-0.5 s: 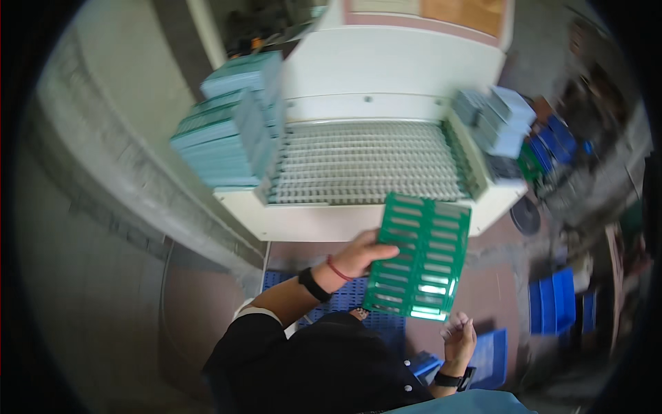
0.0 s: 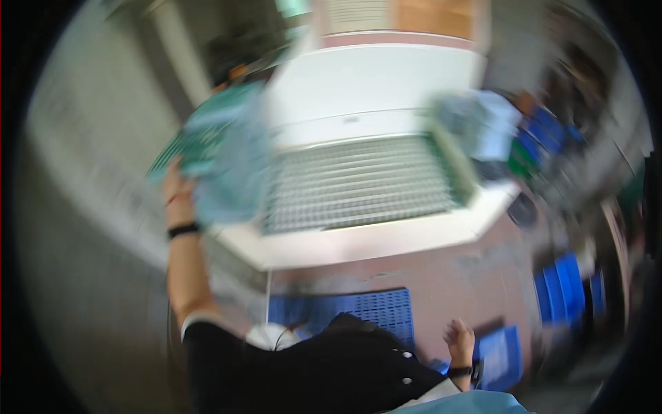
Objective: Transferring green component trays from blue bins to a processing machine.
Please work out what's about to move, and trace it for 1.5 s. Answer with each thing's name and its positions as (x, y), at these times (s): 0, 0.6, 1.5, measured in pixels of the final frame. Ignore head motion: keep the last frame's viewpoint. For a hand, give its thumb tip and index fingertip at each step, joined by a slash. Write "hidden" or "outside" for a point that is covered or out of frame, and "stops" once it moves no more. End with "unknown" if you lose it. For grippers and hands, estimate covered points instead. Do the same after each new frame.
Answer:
left hand: (198, 170)/(189, 157) (324, 191)/(320, 193) (467, 290)/(461, 285)
right hand: (460, 326)/(455, 328) (451, 358)/(443, 359) outside

